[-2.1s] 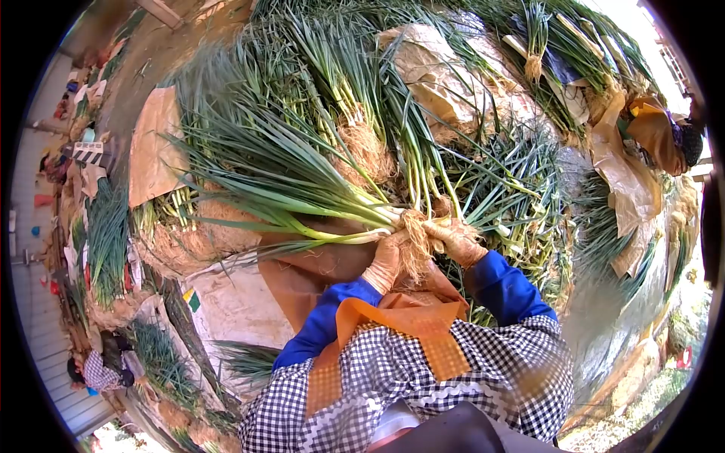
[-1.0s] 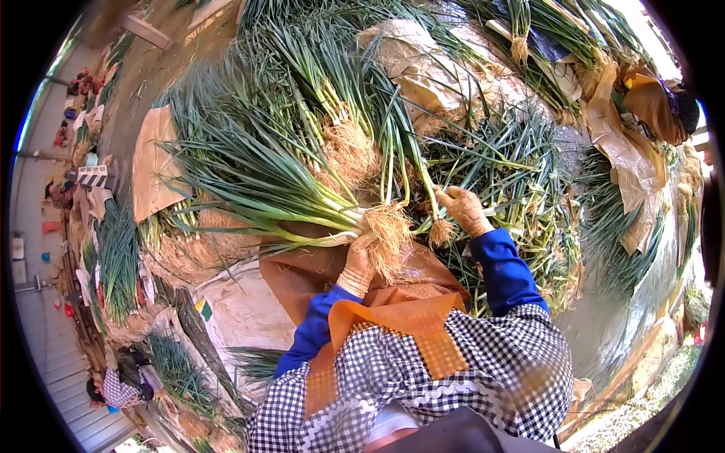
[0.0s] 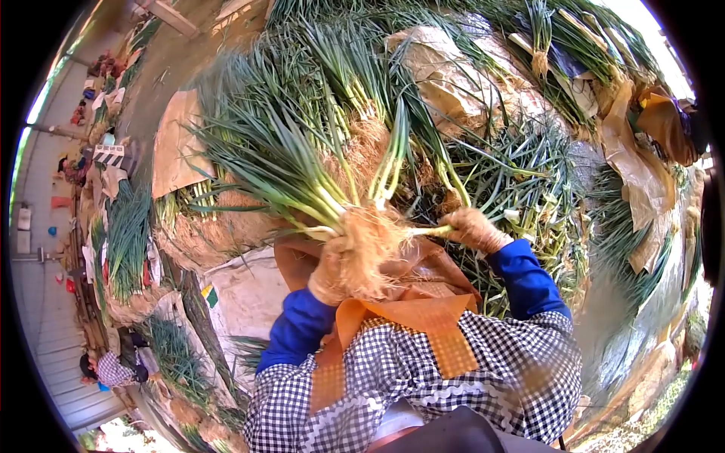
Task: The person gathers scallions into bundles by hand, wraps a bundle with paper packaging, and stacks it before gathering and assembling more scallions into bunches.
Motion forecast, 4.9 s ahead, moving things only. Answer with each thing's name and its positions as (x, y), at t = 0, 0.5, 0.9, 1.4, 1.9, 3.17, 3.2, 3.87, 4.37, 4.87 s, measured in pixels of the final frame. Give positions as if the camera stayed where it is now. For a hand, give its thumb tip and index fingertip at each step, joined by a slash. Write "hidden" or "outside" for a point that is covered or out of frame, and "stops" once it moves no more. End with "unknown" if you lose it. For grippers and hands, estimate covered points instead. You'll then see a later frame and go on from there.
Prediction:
large scallion bunch: (306, 190) (189, 183) (308, 211) (301, 206) (276, 219) (273, 227) (269, 229) (97, 382) (132, 392) (147, 397)
small scallion bunch: (451, 176) (474, 168) (472, 139) stops
left hand: (352, 232)/(364, 217) (221, 215)/(242, 186) (370, 251)/(382, 240) (379, 245)/(391, 232) (379, 247)/(393, 239) (369, 248)/(380, 237) (368, 249)/(379, 237) (205, 341)/(198, 316) (173, 418)/(159, 395) (164, 423)/(151, 399)
right hand: (443, 234)/(444, 225) (462, 166)/(454, 154) (394, 193)/(386, 187) (421, 235)/(430, 241) (348, 209)/(338, 201) (386, 234)/(386, 225) (385, 236)/(384, 227) (427, 134)/(426, 117) (179, 340)/(172, 330) (266, 289)/(276, 291)

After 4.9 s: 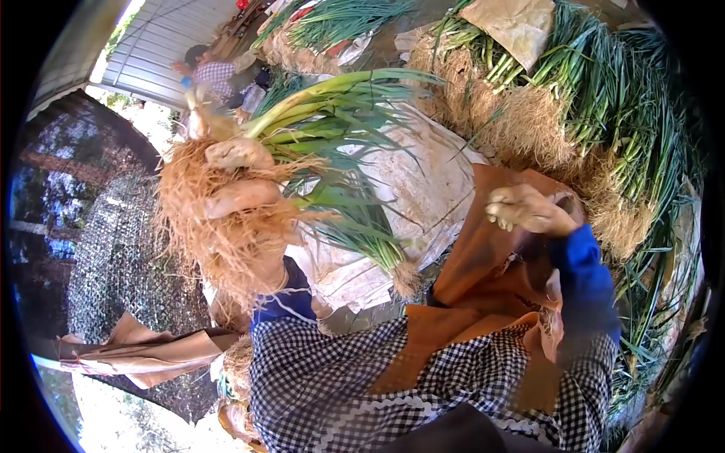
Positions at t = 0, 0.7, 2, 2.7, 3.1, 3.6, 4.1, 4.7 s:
large scallion bunch: (278, 142) (331, 137) (272, 156) (376, 220) (421, 203) stops
small scallion bunch: (648, 314) (648, 314) (648, 314) (648, 314) (648, 314) (660, 304) (641, 314) (634, 293)
left hand: (251, 185)/(276, 146) (260, 136)/(287, 101) (327, 193)/(341, 173) (414, 276)/(413, 266) (436, 216)/(434, 206) (602, 233)/(606, 216) (601, 361)/(604, 356) (591, 337)/(599, 326)
right hand: (489, 202)/(487, 211) (617, 299)/(614, 299) (633, 306)/(624, 322) (581, 339)/(582, 336) (550, 400)/(555, 390) (640, 337)/(645, 342) (635, 335)/(625, 326) (634, 348)/(633, 346)

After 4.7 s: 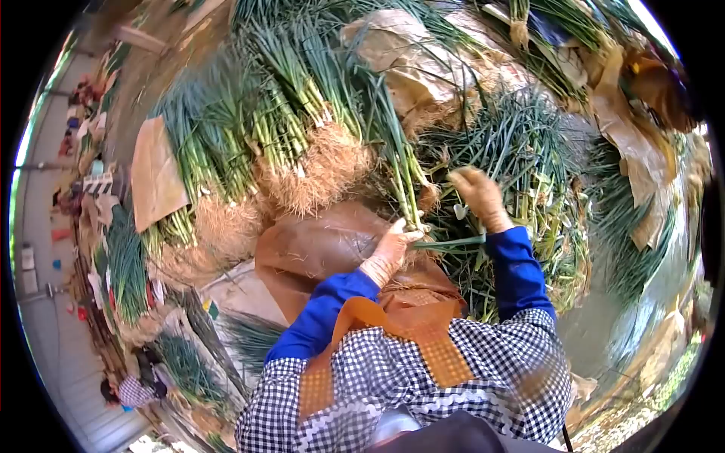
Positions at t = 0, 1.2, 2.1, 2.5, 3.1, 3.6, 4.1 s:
small scallion bunch: (399, 170) (403, 160) (389, 163) (348, 153) (389, 167) (381, 172) (381, 168)
left hand: (421, 233)/(421, 214) (422, 231)/(427, 225) (396, 225)/(405, 216) (361, 219)/(364, 211) (421, 226)/(420, 223) (400, 216)/(399, 211) (401, 219)/(393, 209)
right hand: (456, 177)/(460, 172) (410, 173)/(408, 184) (412, 220)/(405, 224) (423, 185)/(431, 176) (403, 189)/(408, 201) (448, 211)/(446, 222) (388, 189)/(403, 188)

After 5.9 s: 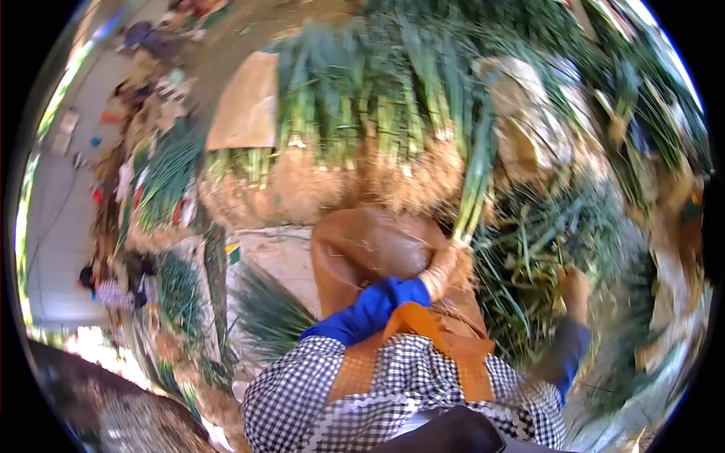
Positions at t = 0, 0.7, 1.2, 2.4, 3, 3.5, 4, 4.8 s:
small scallion bunch: (475, 193) (474, 199) (469, 195) (457, 191) (477, 211) stops
left hand: (465, 244)/(465, 251) (456, 241)/(463, 242) (455, 236)/(462, 238) (462, 248)/(464, 241) (475, 266)/(474, 264) (477, 263)/(476, 257) (476, 266)/(472, 253) (465, 258)/(467, 251)
right hand: (560, 267)/(564, 276) (470, 268)/(476, 281) (461, 228)/(460, 234) (506, 213)/(498, 221) (481, 237)/(487, 240) (529, 251)/(539, 251) (477, 237)/(487, 244) (473, 252)/(485, 258)

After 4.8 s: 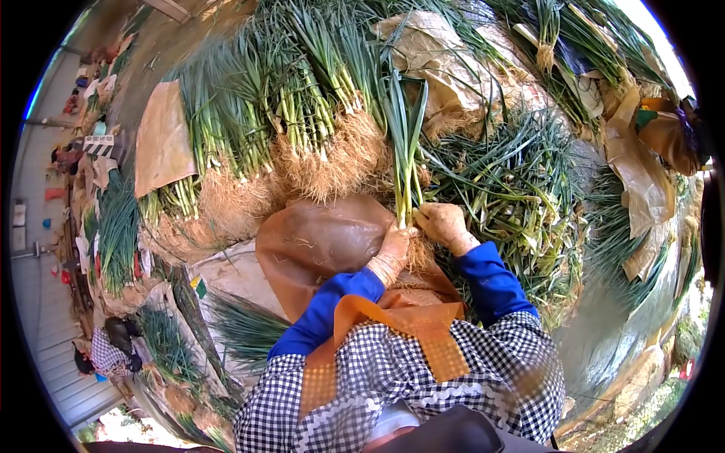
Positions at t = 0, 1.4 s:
left hand: (410, 225)/(410, 217) (426, 238)/(425, 233)
right hand: (413, 218)/(428, 220) (416, 193)/(425, 199)

